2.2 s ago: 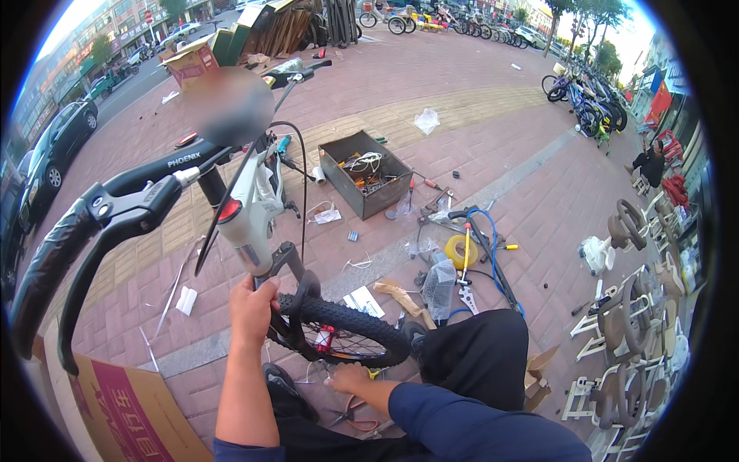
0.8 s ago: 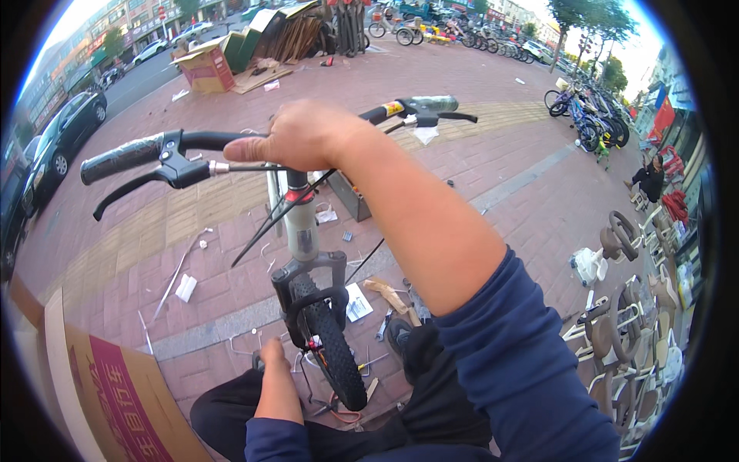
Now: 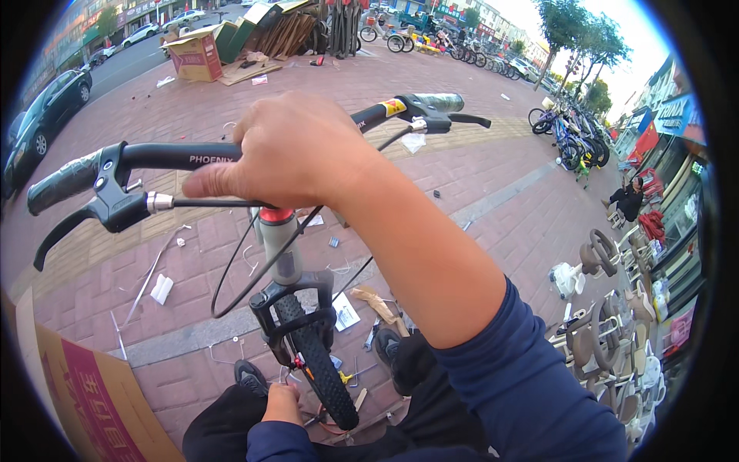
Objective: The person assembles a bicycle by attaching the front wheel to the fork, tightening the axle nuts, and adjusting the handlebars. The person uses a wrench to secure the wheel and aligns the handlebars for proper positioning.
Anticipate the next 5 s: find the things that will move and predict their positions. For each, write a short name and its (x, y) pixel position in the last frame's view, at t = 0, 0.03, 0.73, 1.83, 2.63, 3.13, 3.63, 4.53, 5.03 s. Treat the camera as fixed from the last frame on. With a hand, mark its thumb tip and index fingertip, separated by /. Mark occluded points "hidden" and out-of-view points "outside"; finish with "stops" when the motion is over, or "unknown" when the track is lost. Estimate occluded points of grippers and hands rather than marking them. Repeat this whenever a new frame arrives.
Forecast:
white Phoenix bicycle: (281, 245) (278, 246) (289, 260) (283, 280) (304, 308) (272, 304) (279, 290) (270, 291) (270, 291)
silver wrench with blue grip: (283, 377) (282, 376) hidden hidden hidden hidden (254, 397) (251, 366) (247, 369)
left hand: (285, 398)/(285, 398) (279, 401)/(278, 398) (273, 345)/(276, 345) (266, 359)/(267, 364) (256, 348)/(260, 358) (233, 345)/(232, 353) (204, 336)/(239, 345) (246, 334)/(267, 347) (227, 338)/(245, 340)
right hand: (186, 195)/(266, 169) (194, 200)/(269, 170) (251, 191)/(279, 170) (240, 211)/(268, 195) (273, 239)/(295, 218) (229, 226)/(227, 209) (141, 222)/(215, 190) (249, 390)/(250, 381) (252, 391)/(257, 386)

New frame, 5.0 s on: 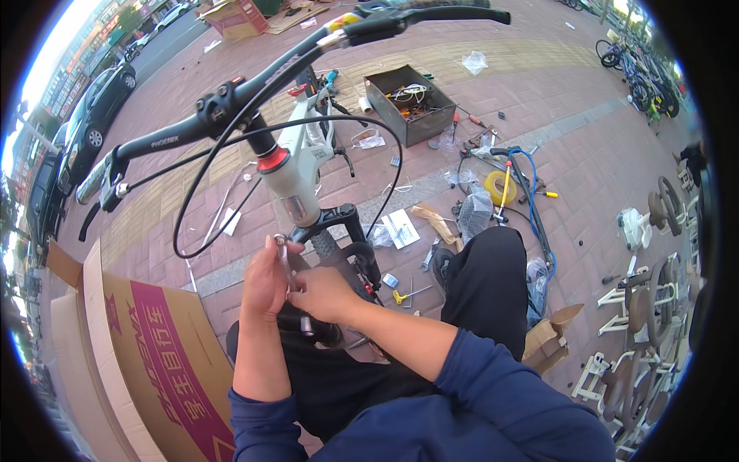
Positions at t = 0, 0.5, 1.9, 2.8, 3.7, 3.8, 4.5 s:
white Phoenix bicycle: (291, 188) (283, 168) (269, 153) (281, 150) (292, 152) (293, 153) (342, 155)
silver wrench with blue grip: (288, 271) (375, 282) (383, 275) (382, 276) (378, 274) (377, 278) (386, 278)
left hand: (270, 240)/(287, 242) (297, 227)/(292, 212) (296, 197)/(283, 188) (305, 196)/(291, 184) (286, 228)/(309, 228) (280, 229)/(307, 231) (332, 219)/(331, 229)
right hand: (291, 293)/(298, 290) (376, 296)/(382, 310) (384, 286)/(385, 292) (388, 286)/(397, 286) (376, 281)/(383, 278) (376, 284)/(384, 283) (383, 284)/(388, 287)

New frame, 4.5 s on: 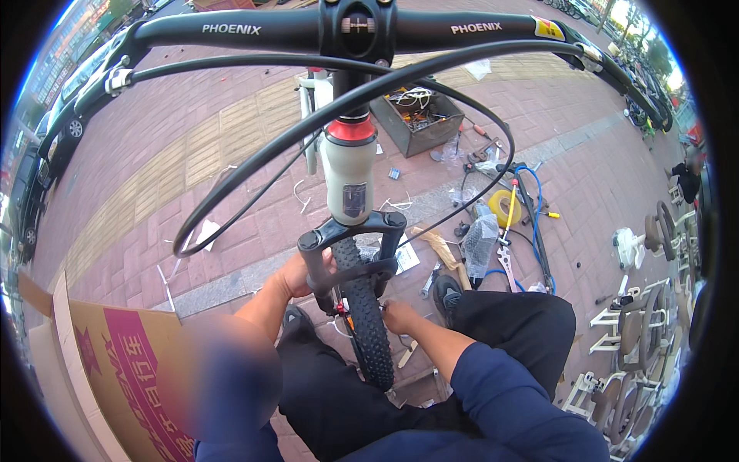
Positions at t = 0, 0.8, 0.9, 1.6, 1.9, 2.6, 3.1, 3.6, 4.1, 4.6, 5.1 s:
white Phoenix bicycle: (349, 179) (317, 188) (316, 188) (285, 185) (283, 185) (262, 186) (254, 197) (233, 199) (247, 199) (266, 180) (286, 172)
silver wrench with blue grip: (383, 305) (386, 309) (384, 305) (386, 307) (387, 306) (381, 304) (359, 305) (350, 307) (369, 297) (389, 285) (345, 363)
left hand: (330, 250)/(328, 262) (322, 268)/(323, 264) (322, 265)/(322, 262) (316, 266)/(319, 265) (316, 266)/(319, 265) (300, 255)/(286, 237) (287, 257)/(278, 238) (266, 260)/(261, 235) (273, 254)/(270, 233) (289, 250)/(279, 242) (310, 228)/(303, 230)
right hand: (381, 313)/(385, 314) (379, 314)/(382, 322) (377, 312)/(380, 323) (378, 315)/(378, 310) (376, 311)/(376, 313) (374, 304)/(372, 324) (361, 301)/(360, 310) (350, 306)/(354, 311) (357, 310)/(363, 324) (387, 291)/(390, 304) (358, 374)/(366, 369)

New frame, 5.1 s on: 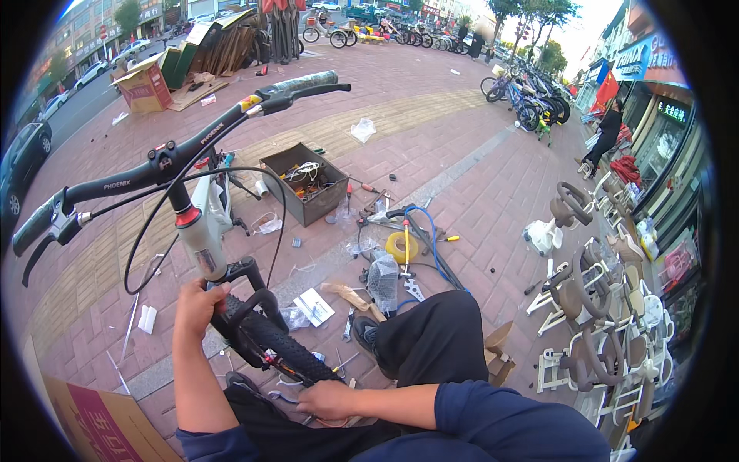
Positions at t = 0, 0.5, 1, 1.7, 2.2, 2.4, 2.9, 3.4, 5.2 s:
white Phoenix bicycle: (203, 245) (212, 241) (210, 243) (209, 241) (207, 247) (214, 237) (178, 252) (159, 260) (176, 256)
silver wrench with blue grip: (285, 400) (303, 377) hidden hidden (284, 379) (280, 377) (298, 346) (313, 357) (328, 359)
left hand: (226, 286)/(222, 289) (240, 281)/(237, 286) (237, 285)/(234, 288) (237, 285)/(234, 285) (233, 300)/(231, 292) (233, 292)/(233, 287) (196, 305)/(198, 293) (192, 304)/(181, 297) (213, 286)/(199, 291)
right hand: (299, 406)/(306, 403) (310, 388)/(320, 386) (291, 380)/(295, 381) (292, 381)/(296, 382) (293, 390)/(296, 390) (287, 387)/(293, 387) (298, 358)/(299, 350) (320, 371)/(324, 371) (324, 361)/(332, 369)

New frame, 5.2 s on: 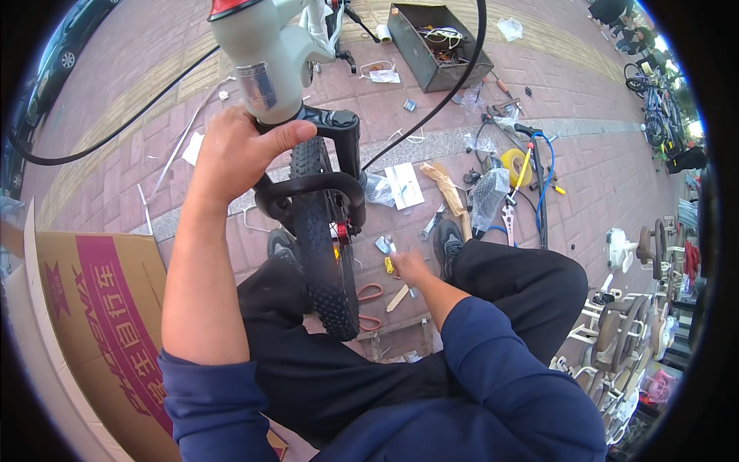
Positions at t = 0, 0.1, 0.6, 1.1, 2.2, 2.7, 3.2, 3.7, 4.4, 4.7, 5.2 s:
white Phoenix bicycle: (263, 64) (273, 53) (298, 37) (357, 41) (406, 68) (444, 67) stops
silver wrench with blue grip: (391, 249) (401, 288) (397, 297) stops
long steel hex key: (419, 262) (419, 262) (413, 260) (411, 231) (447, 257) (500, 212) (383, 241) (319, 216) (327, 217) stops
left hand: (314, 126)/(281, 128) (321, 118)/(288, 117) (341, 110)/(310, 108) (383, 110)/(342, 104) (417, 144)/(369, 126) (398, 170)/(372, 153) (321, 203)/(327, 217) (315, 204)/(313, 211) (325, 209)/(327, 219) (325, 206)/(325, 211) (323, 207)/(322, 212)
right hand: (388, 252)/(391, 263) (395, 271)/(400, 278) (405, 261)/(410, 260) (403, 238)/(408, 234) (428, 253)/(430, 244) (458, 183)/(456, 174) (419, 207)/(412, 198) (419, 237)/(425, 217) (418, 245)/(423, 217) stops

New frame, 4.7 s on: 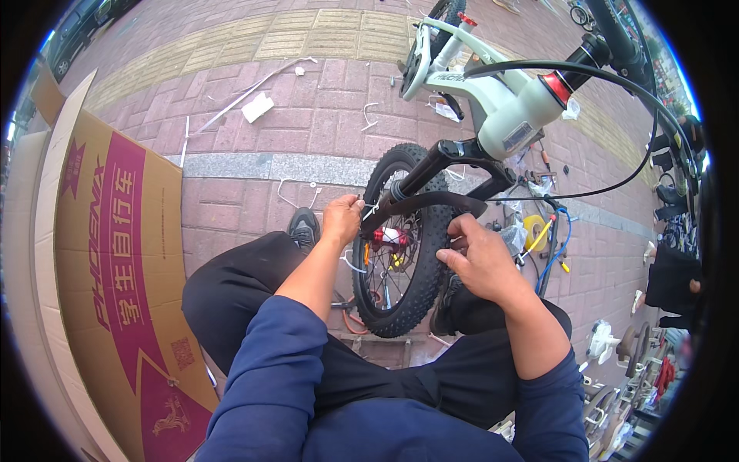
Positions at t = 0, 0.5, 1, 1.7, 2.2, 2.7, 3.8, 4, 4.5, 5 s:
white Phoenix bicycle: (516, 120) (517, 120) (517, 119) (516, 120) (518, 120) (489, 115) (497, 105) (497, 108) (461, 88) (497, 104)
long steel hex key: (368, 206) (366, 205) (362, 211) (364, 207) (359, 209) hidden hidden hidden (484, 225) (476, 253)
left hand: (361, 202)/(358, 207) (359, 202)/(355, 207) (358, 210)/(354, 215) (357, 197)/(360, 206) (352, 211)/(351, 198) (340, 198)/(340, 210) (400, 222)/(387, 221) (448, 282)/(436, 233) (361, 249)/(361, 187) (403, 212)/(375, 164)
right hand: (442, 255)/(455, 233) (441, 255)/(454, 233) (441, 255)/(454, 233) (441, 254)/(455, 233) (436, 256)/(449, 232) (422, 253)/(435, 231) (425, 238)/(424, 236) (456, 240)/(455, 238) (484, 236)/(485, 238) (476, 258)/(478, 262)

